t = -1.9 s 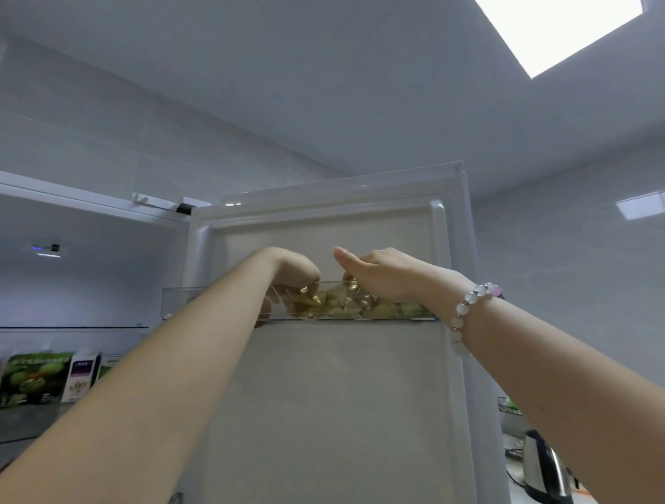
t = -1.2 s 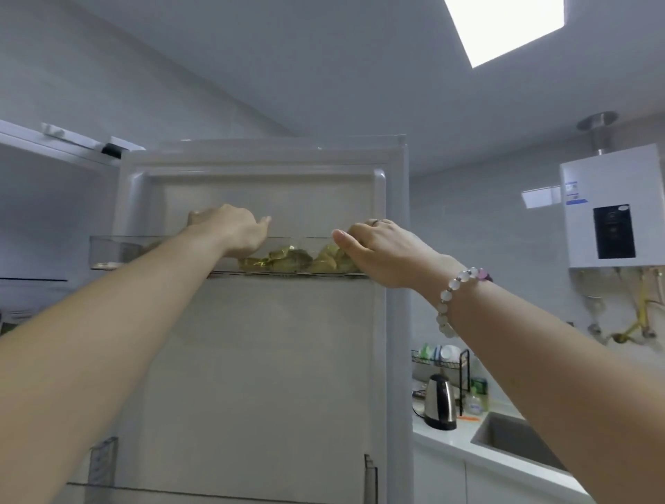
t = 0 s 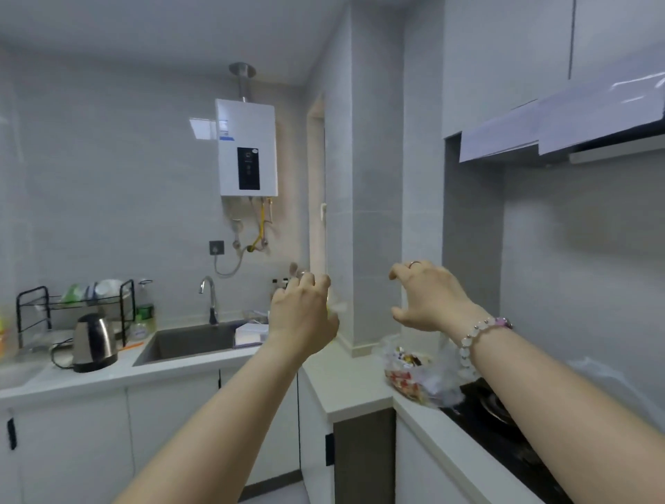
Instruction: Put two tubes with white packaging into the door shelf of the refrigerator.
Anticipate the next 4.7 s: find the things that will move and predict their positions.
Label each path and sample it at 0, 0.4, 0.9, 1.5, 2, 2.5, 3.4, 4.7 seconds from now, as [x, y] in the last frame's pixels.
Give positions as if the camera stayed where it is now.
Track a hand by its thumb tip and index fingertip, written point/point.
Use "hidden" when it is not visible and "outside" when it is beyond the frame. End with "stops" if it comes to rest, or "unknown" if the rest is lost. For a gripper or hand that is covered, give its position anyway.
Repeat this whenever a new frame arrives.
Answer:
left hand: [336, 303]/[326, 278] [428, 305]/[419, 280] [429, 303]/[420, 285] [417, 295]/[412, 276] [413, 320]/[413, 306] [410, 357]/[413, 346] [404, 361]/[406, 360] [401, 353]/[409, 345]
right hand: [386, 300]/[385, 267] [482, 304]/[482, 276] [479, 308]/[477, 290] [439, 299]/[440, 286] [415, 332]/[417, 324] [419, 362]/[425, 360] [422, 367]/[425, 362] [426, 358]/[429, 349]

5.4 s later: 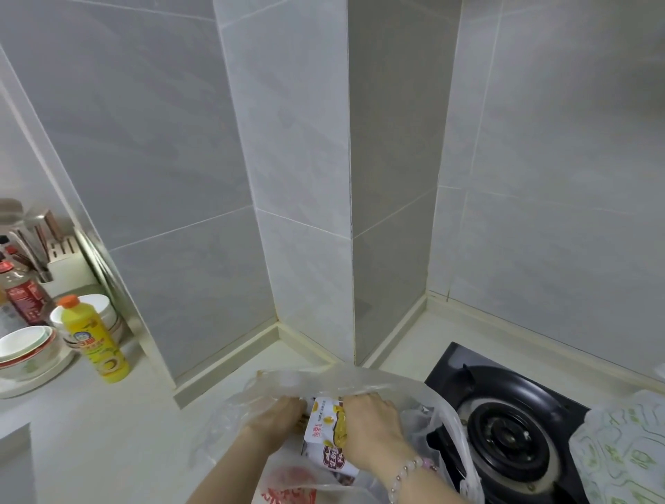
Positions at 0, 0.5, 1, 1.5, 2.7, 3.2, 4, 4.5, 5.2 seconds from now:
small gold snack packet: [302, 419] [286, 400] [221, 382] outside hidden hidden hidden hidden hidden
small gold and white snack packet: [328, 422] [323, 398] [312, 370] outside hidden hidden hidden hidden hidden
left hand: [303, 406]/[301, 431] [275, 431]/[287, 417] [198, 422]/[209, 379] outside unknown
right hand: [356, 427]/[348, 410] [350, 400]/[344, 378] [339, 377]/[325, 356] outside unknown

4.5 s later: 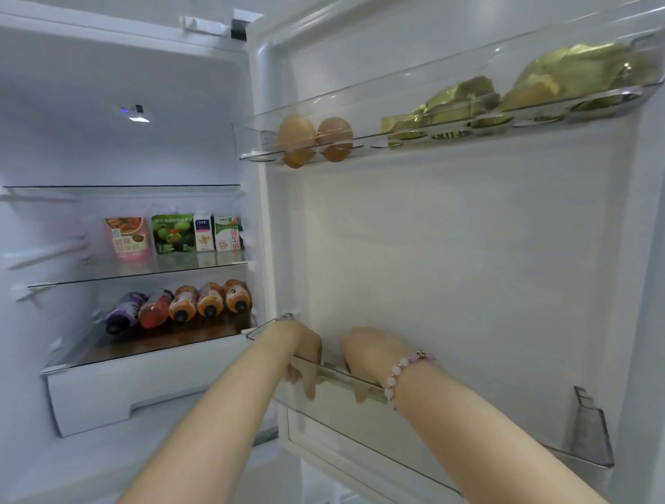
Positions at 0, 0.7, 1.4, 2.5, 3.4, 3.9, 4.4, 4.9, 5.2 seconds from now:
small gold snack packet: [314, 365] [303, 374] [331, 392] hidden hidden hidden hidden hidden hidden
small gold and white snack packet: [355, 370] [367, 392] [363, 403] hidden hidden hidden hidden hidden hidden
right hand: [351, 354]/[350, 350] [342, 384]/[362, 378] [400, 328]/[398, 277] unknown

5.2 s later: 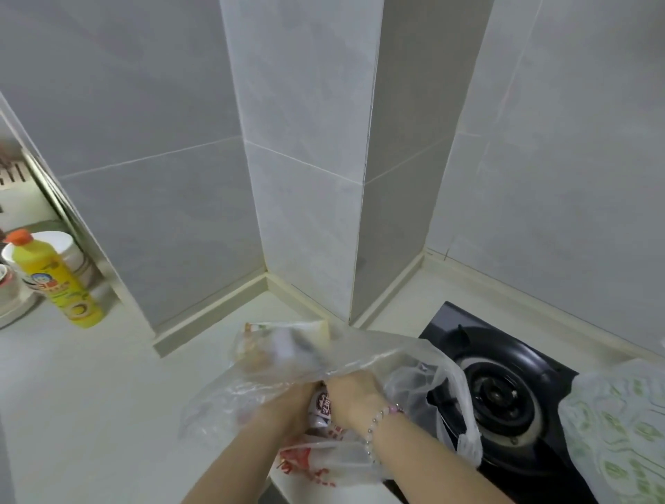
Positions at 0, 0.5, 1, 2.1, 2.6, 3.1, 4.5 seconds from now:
white tube pack with round red logo: hidden [319, 397] [285, 382] [293, 365] [307, 346] [281, 254] hidden
white tube pack: hidden hidden [297, 394] [304, 391] [310, 385] [306, 343] hidden

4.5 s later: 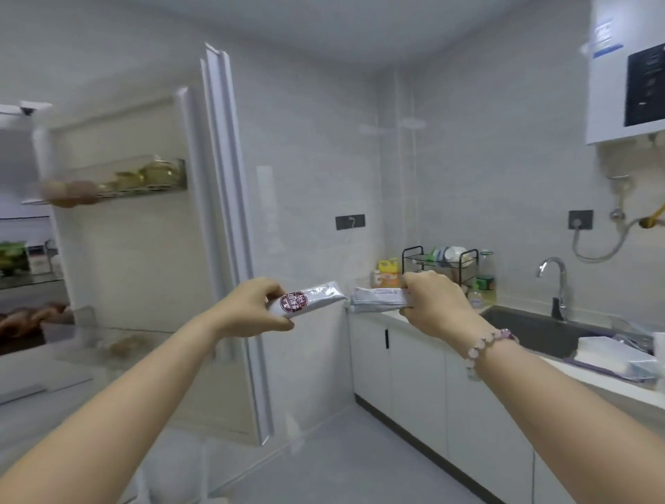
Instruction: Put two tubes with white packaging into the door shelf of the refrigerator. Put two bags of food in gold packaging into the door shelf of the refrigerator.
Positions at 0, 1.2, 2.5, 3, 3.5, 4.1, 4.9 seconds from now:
white tube pack with round red logo: [306, 299] [157, 305] [179, 356] [179, 356] [179, 356] [179, 356] hidden
white tube pack: [379, 299] [114, 261] [135, 307] [142, 335] [143, 339] [142, 345] hidden
left hand: [292, 323]/[287, 306] [131, 312]/[142, 297] [143, 313]/[164, 284] [154, 348]/[171, 335] [159, 346]/[171, 334] [141, 288]/[141, 259] [427, 374]/[440, 332]
right hand: [405, 297]/[404, 286] [149, 268]/[161, 259] [159, 311]/[173, 305] [175, 335]/[184, 335] [175, 344]/[188, 339] [158, 275]/[152, 258] [519, 385]/[525, 356]

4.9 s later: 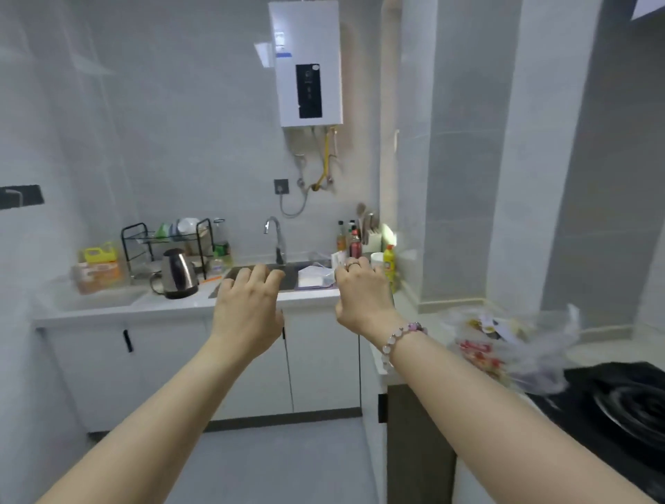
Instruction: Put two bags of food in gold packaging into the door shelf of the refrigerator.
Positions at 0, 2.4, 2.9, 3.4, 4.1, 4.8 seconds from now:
white and yellow snack packet: hidden [489, 330] [487, 321] [485, 312] [435, 242] [380, 268]
white tube pack: hidden hidden hidden [495, 322] [462, 243] [403, 267]
left hand: [275, 319]/[275, 278] [475, 327]/[477, 323] unknown

